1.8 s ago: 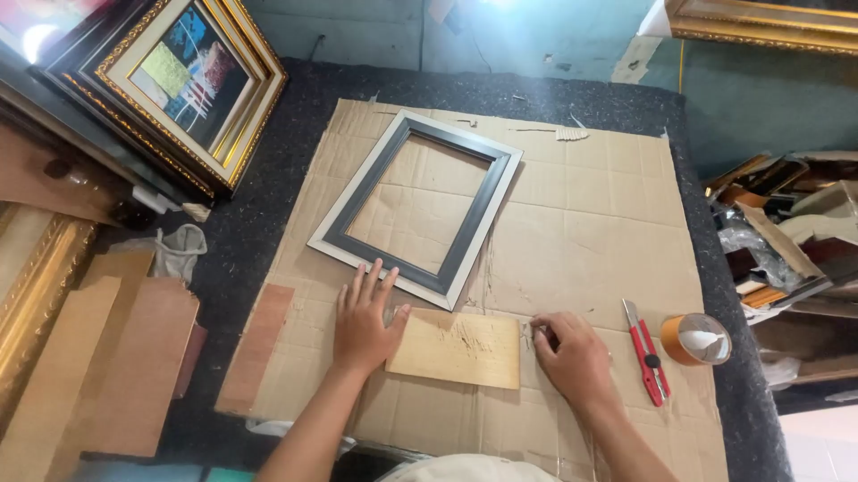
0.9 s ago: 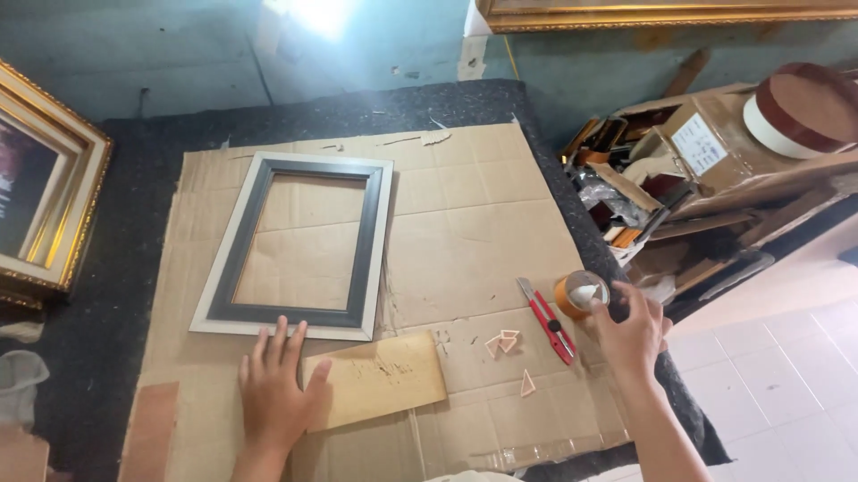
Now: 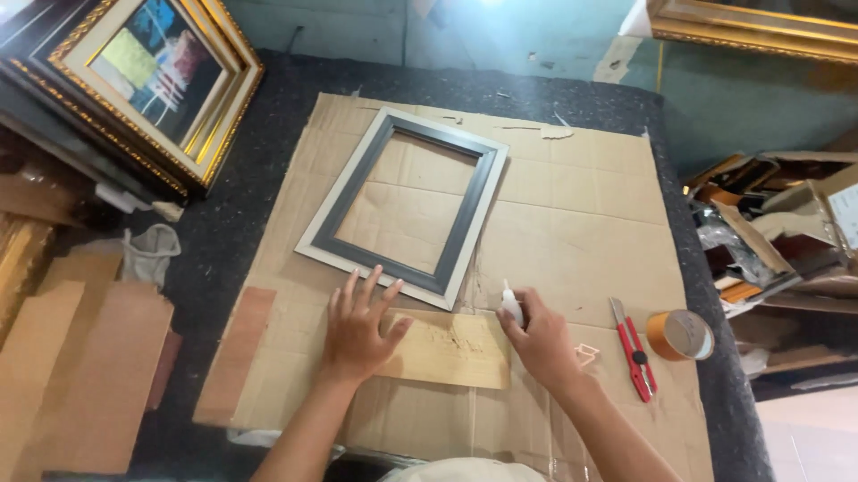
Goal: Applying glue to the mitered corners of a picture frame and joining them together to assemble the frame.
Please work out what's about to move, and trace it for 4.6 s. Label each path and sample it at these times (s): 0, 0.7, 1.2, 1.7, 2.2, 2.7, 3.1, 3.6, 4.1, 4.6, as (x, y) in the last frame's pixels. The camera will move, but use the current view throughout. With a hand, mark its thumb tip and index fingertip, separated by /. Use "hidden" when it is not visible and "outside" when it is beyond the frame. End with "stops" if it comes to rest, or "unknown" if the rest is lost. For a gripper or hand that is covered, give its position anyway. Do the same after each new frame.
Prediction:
small white glue bottle: (512, 307) (474, 312) (474, 312) (474, 313) (475, 312) (464, 320) (468, 319) (465, 319) (609, 302) (698, 337)
right hand: (503, 313)/(510, 299) (463, 319)/(466, 310) (461, 316)/(465, 308) (465, 317)/(468, 313) (465, 317)/(468, 314) (454, 324)/(458, 320) (458, 325)/(463, 323) (454, 323)/(461, 321) (601, 309)/(613, 298) (695, 322)/(692, 334)

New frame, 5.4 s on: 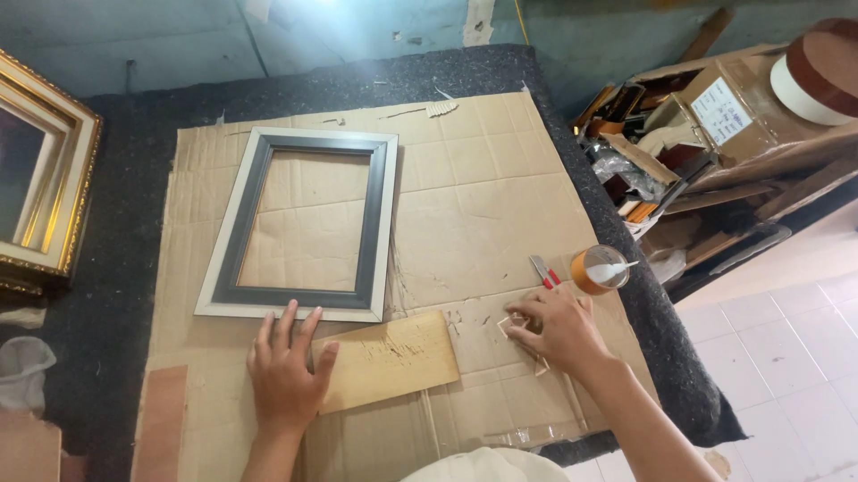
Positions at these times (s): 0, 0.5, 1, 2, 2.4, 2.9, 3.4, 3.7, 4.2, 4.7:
small peach triangular corner ornament: (507, 325) (476, 307) (380, 314) (366, 319) stops
left hand: (333, 345)/(319, 313) (328, 343)/(315, 314) (348, 335)/(347, 324) (369, 342)/(358, 321) (367, 342)/(361, 319) (367, 343)/(366, 320) (366, 345)/(363, 322) stops
right hand: (508, 331)/(508, 313) (473, 314)/(472, 287) (380, 314)/(381, 305) (374, 315)/(370, 307) (374, 310)/(369, 305) (374, 309)/(370, 302) (370, 312)/(383, 285) (385, 293)/(388, 289) (366, 300)/(380, 309) (362, 306)/(379, 312)

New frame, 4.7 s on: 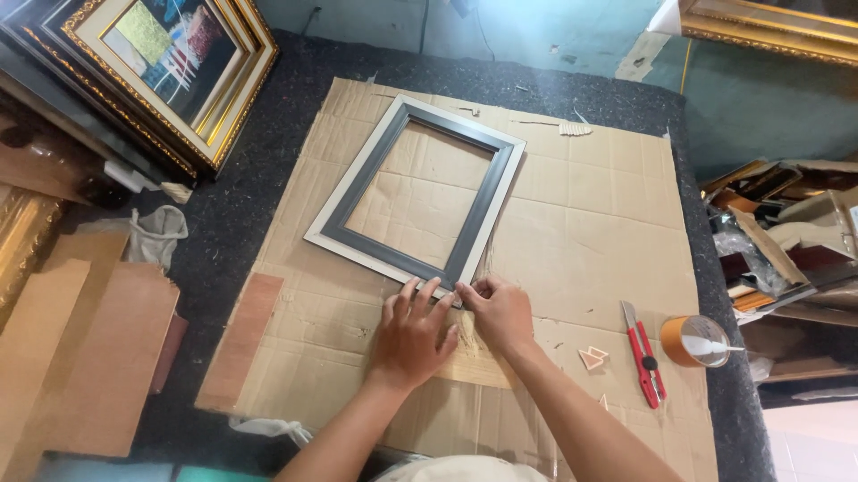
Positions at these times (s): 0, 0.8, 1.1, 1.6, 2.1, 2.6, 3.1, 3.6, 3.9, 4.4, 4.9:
left hand: (456, 326)/(455, 298) (459, 331)/(461, 295) (457, 327)/(462, 297) (444, 318)/(440, 290) (445, 321)/(445, 290) (448, 323)/(450, 295) (452, 325)/(452, 297) (452, 324)/(450, 296) (449, 321)/(450, 297) (437, 316)/(424, 274) (430, 310)/(423, 314)
right hand: (458, 285)/(467, 297) (475, 283)/(473, 290) (475, 282)/(472, 291) (474, 282)/(470, 293) (455, 292)/(467, 299) (460, 285)/(467, 298) (462, 284)/(467, 300) (466, 284)/(468, 295) (471, 281)/(468, 295) (463, 280)/(468, 297) (455, 283)/(469, 301)

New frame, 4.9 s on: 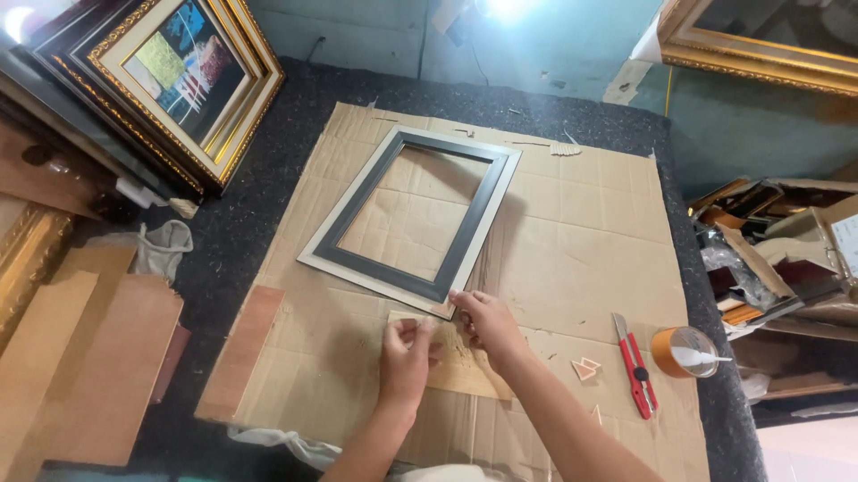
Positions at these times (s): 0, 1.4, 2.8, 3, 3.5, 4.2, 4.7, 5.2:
grey and white picture frame: (413, 216) (475, 218) (458, 204) stops
small peach triangular corner ornament: (444, 309) (359, 221) (353, 177) stops
small peach triangular corner ornament: (583, 371) hidden (591, 368) (592, 367) (592, 365) (593, 379) (518, 347) (463, 334)
left hand: (426, 318)/(420, 324) (352, 242)/(349, 253) (474, 349)/(472, 303) (480, 348)/(477, 308) (563, 372)/(575, 343) (590, 381)/(587, 379) (522, 345)/(512, 351) (465, 331)/(455, 334)
right hand: (450, 293)/(464, 310) (564, 309)/(554, 317) (588, 371)/(593, 366) (593, 373)/(599, 376) (592, 369)/(595, 366) (597, 384)/(598, 381) (741, 358)/(747, 355) (709, 337)/(732, 331)

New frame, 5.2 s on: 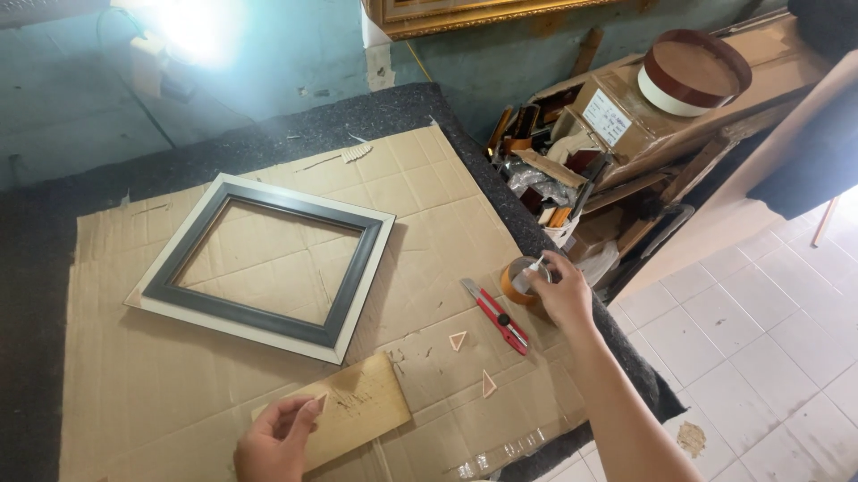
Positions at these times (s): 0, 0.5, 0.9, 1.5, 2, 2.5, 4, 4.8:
small white glue bottle: (531, 274) (531, 277) (472, 297) (374, 353) (369, 356) (367, 355) (352, 364) (493, 277)
small peach triangular corner ornament: (320, 403) (305, 392) (308, 381) stops
left hand: (319, 400)/(314, 406) (299, 397)/(296, 399) (297, 381)/(302, 382) (311, 385)/(307, 387) (315, 388)/(311, 389) (312, 388)/(310, 389) (308, 388)/(301, 393) (304, 389)/(304, 386)
right hand: (526, 268)/(543, 251) (510, 274)/(519, 272) (458, 280)/(456, 299) (354, 371)/(364, 363) (349, 370)/(357, 363) (350, 370)/(360, 363) (333, 378)/(349, 372) (486, 287)/(492, 280)

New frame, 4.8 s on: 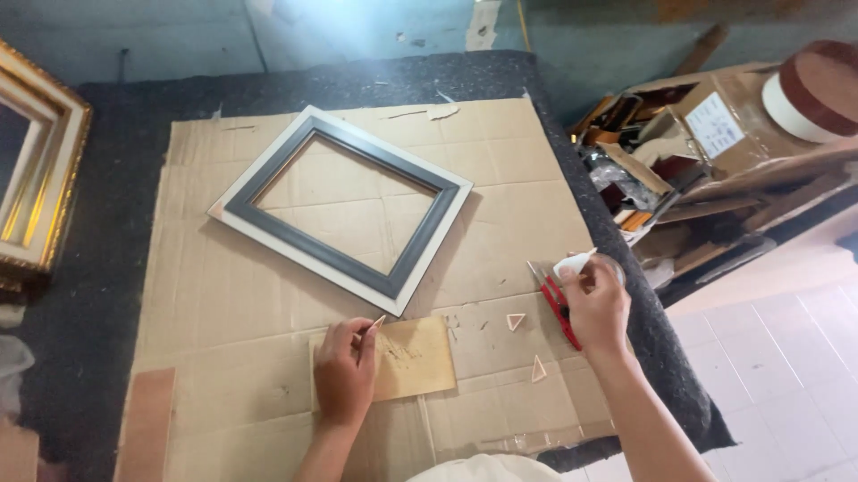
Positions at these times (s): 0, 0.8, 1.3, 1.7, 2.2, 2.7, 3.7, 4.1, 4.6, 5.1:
small white glue bottle: (572, 264) (600, 275) stops
small peach triangular corner ornament: (377, 323) (380, 317) (379, 317) (378, 325) (381, 329) (384, 327) (390, 309) stops
left hand: (371, 329)/(371, 327) (376, 328)/(370, 326) (364, 327)/(369, 320) (365, 327)/(370, 322) (369, 331)/(375, 327) (369, 327)/(372, 318) (390, 333)/(376, 306) (392, 338)/(387, 310) stops
right hand: (567, 272)/(573, 266) (639, 273)/(648, 262) (428, 312)/(431, 302) (394, 341)/(384, 314) (394, 341)/(383, 322) (391, 340)/(386, 313) (391, 321)/(403, 291) (393, 322)/(402, 299) (393, 320)/(394, 311) (394, 319)/(394, 314)

